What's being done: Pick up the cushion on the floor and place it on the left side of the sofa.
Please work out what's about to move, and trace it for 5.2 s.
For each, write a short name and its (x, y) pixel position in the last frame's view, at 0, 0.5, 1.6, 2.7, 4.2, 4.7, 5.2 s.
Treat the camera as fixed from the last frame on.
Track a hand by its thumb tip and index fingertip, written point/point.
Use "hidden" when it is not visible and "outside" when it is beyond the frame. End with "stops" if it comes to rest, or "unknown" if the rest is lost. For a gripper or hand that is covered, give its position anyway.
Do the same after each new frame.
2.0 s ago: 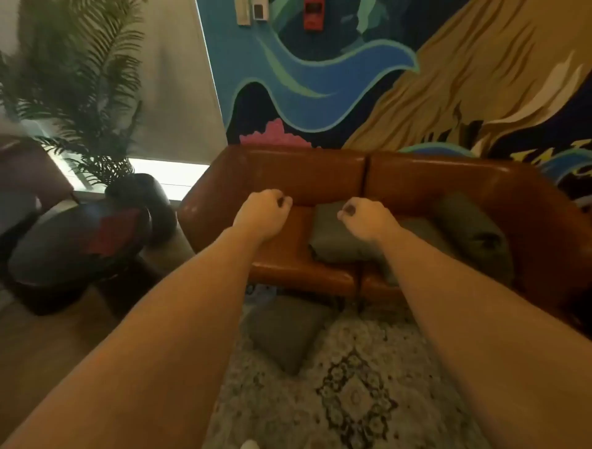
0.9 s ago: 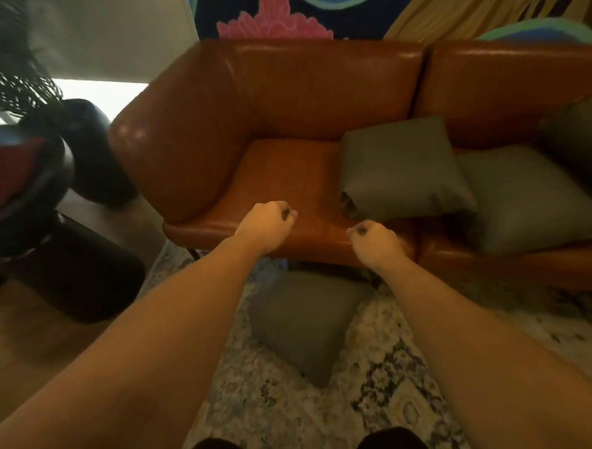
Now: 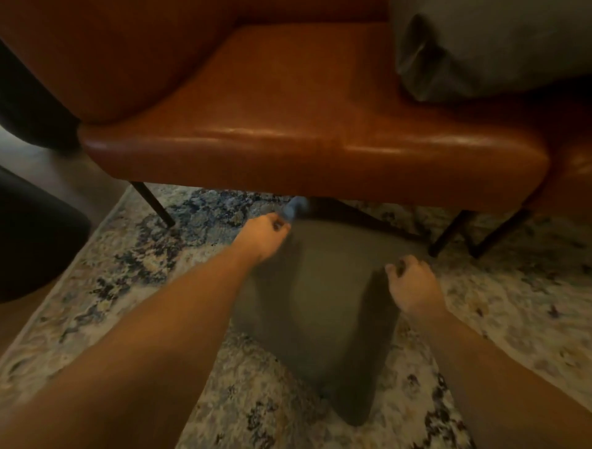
gray-green square cushion: (328, 310) (330, 321) (293, 308) hidden outside outside outside
left hand: (288, 224)/(284, 225) (289, 243)/(252, 248) (115, 84)/(119, 204) unknown
right hand: (391, 262)/(402, 260) (387, 264)/(396, 297) (486, 23)/(474, 172) unknown

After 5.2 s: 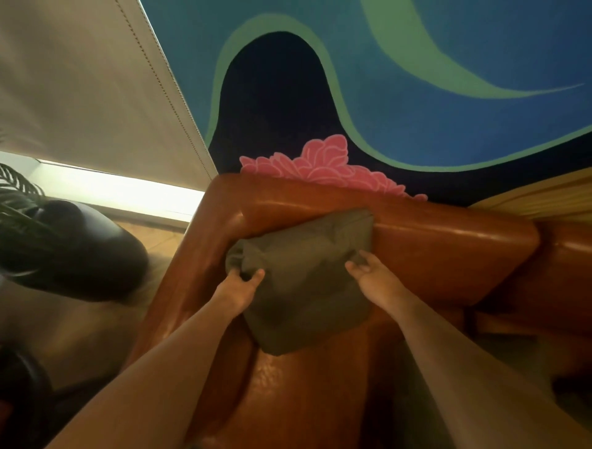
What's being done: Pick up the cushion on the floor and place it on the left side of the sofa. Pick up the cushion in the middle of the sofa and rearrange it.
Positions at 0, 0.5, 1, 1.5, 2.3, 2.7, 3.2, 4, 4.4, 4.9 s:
gray-green square cushion: (444, 398) (444, 398) (444, 398) (444, 398) (459, 415) (458, 414) (473, 381) (436, 303) stops
left hand: (262, 268)/(241, 267) (335, 287)/(322, 285) (444, 361)/(422, 356) (490, 406)/(469, 403) (441, 379)/(415, 362) (445, 379)/(413, 373) (491, 369)/(430, 346) (437, 300)/(401, 297) (421, 293)/(387, 293) (427, 306)/(399, 307)
right hand: (347, 258)/(359, 248) (393, 289)/(400, 288) (504, 407)/(501, 407) outside (543, 403)/(553, 391) (534, 397)/(553, 390) outside (537, 302)/(522, 298) (518, 290)/(524, 299) (548, 306)/(545, 311)

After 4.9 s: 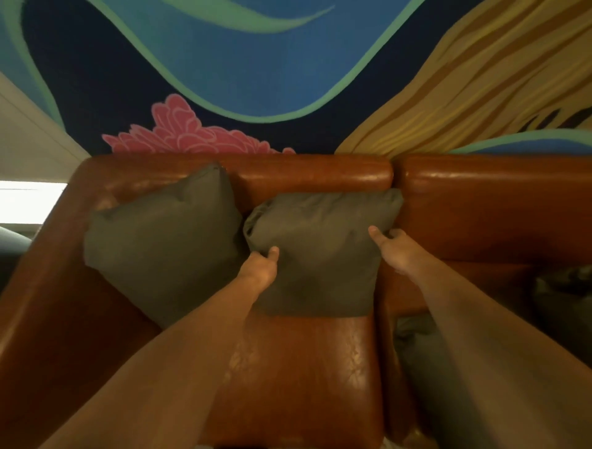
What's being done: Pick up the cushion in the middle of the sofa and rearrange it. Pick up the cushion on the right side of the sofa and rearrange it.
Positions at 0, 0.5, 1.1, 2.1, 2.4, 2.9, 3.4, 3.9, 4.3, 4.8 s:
gray-green square cushion: (319, 252) (306, 246) stops
gray-green square cushion: (449, 370) (449, 370) (449, 370) (449, 370) (449, 370) (456, 379) (457, 388) (423, 399) (430, 370) (510, 252)
left hand: (274, 244)/(261, 253) (373, 268)/(365, 288) (509, 413)/(511, 443) (549, 376)/(520, 379) (550, 358)/(523, 353) (522, 339)/(487, 309) (519, 343)/(478, 318) (488, 344)/(441, 320) (478, 322)/(421, 294) (519, 230)/(437, 203)
right hand: (371, 222)/(386, 231) (439, 286)/(439, 298) outside outside outside (589, 442)/(591, 447) (585, 431)/outside (557, 443)/outside (562, 423)/(584, 434) outside

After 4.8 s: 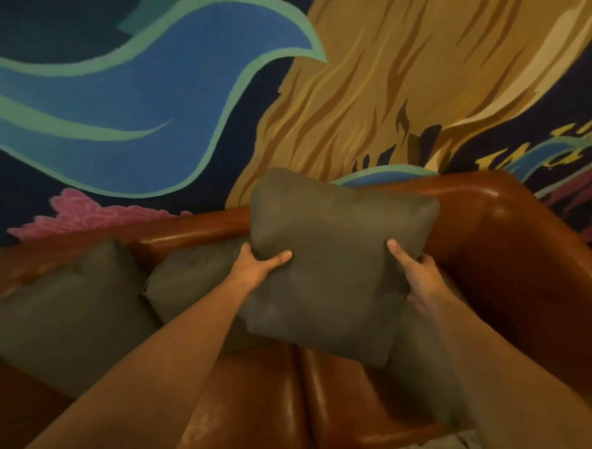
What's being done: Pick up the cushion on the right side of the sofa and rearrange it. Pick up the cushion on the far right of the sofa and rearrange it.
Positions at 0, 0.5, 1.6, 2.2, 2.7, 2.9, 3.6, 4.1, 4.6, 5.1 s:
gray-green square cushion: (333, 264) (336, 222) (335, 251) (327, 255) stops
gray-green square cushion: (426, 361) (426, 361) (426, 361) (426, 361) (426, 361) (426, 361) (426, 361) (421, 351) (421, 353) (437, 323)
left hand: (292, 251)/(263, 241) (295, 213)/(268, 227) (299, 244)/(284, 261) (322, 243)/(309, 260) (408, 276)/(400, 288) (425, 297)/(418, 312) (418, 307)/(406, 315) (396, 305)/(370, 309) (398, 310)/(357, 314) (438, 287)/(395, 273)
right hand: (389, 237)/(405, 246) (388, 182)/(399, 187) (380, 221)/(384, 232) (394, 233)/(398, 247) (448, 299)/(446, 315) (475, 337)/(473, 352) (482, 306)/(482, 315) (441, 285)/(450, 284) (444, 277)/(462, 285) (493, 265)/(518, 289)

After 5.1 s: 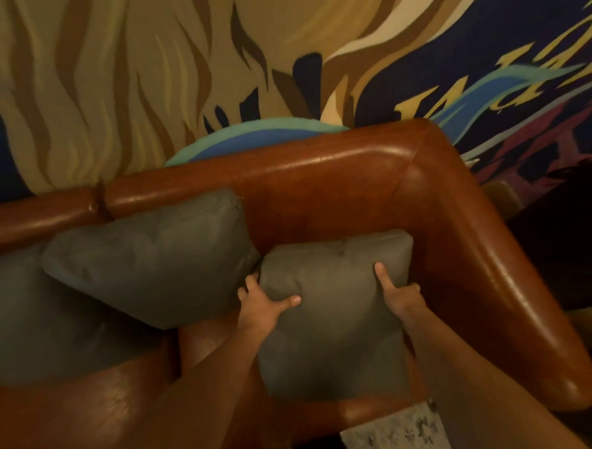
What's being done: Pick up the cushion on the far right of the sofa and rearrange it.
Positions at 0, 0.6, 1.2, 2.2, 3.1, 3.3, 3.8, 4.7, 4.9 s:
gray-green square cushion: (333, 317) (345, 232) (336, 237) (340, 236) (334, 235) (331, 237) (328, 236) (331, 236) (326, 240)
left hand: (301, 299)/(260, 276) (313, 231)/(272, 204) (299, 233)/(269, 215) (332, 230)/(329, 207) (336, 202)/(325, 171) (326, 210)/(318, 182) (318, 204)/(311, 176) (315, 180)/(301, 155) (323, 200)/(314, 179)
right hand: (379, 263)/(414, 286) (411, 207)/(416, 222) (393, 222)/(406, 232) (339, 232)/(351, 212) (360, 195)/(373, 167) (359, 206)/(374, 179) (334, 201)/(343, 172) (359, 174)/(373, 147) (332, 202)/(334, 181)

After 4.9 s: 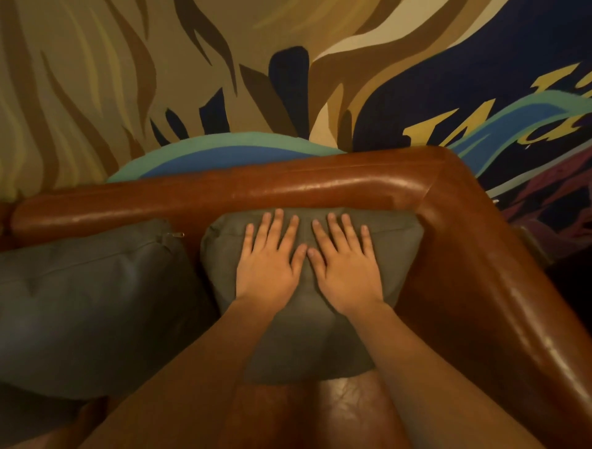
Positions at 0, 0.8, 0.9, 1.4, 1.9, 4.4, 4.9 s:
gray-green square cushion: (310, 292) (316, 288) (320, 289) (329, 286) (330, 284) hidden (325, 296)
left hand: (301, 244)/(293, 215) (227, 225)/(209, 222) (220, 227)/(217, 228) (245, 209)/(236, 202) (232, 196)/(219, 194) unknown
right hand: (314, 247)/(319, 219) (408, 216)/(422, 202) (422, 215)/(430, 210) (450, 221)/(452, 223) (461, 221)/(458, 226) unknown

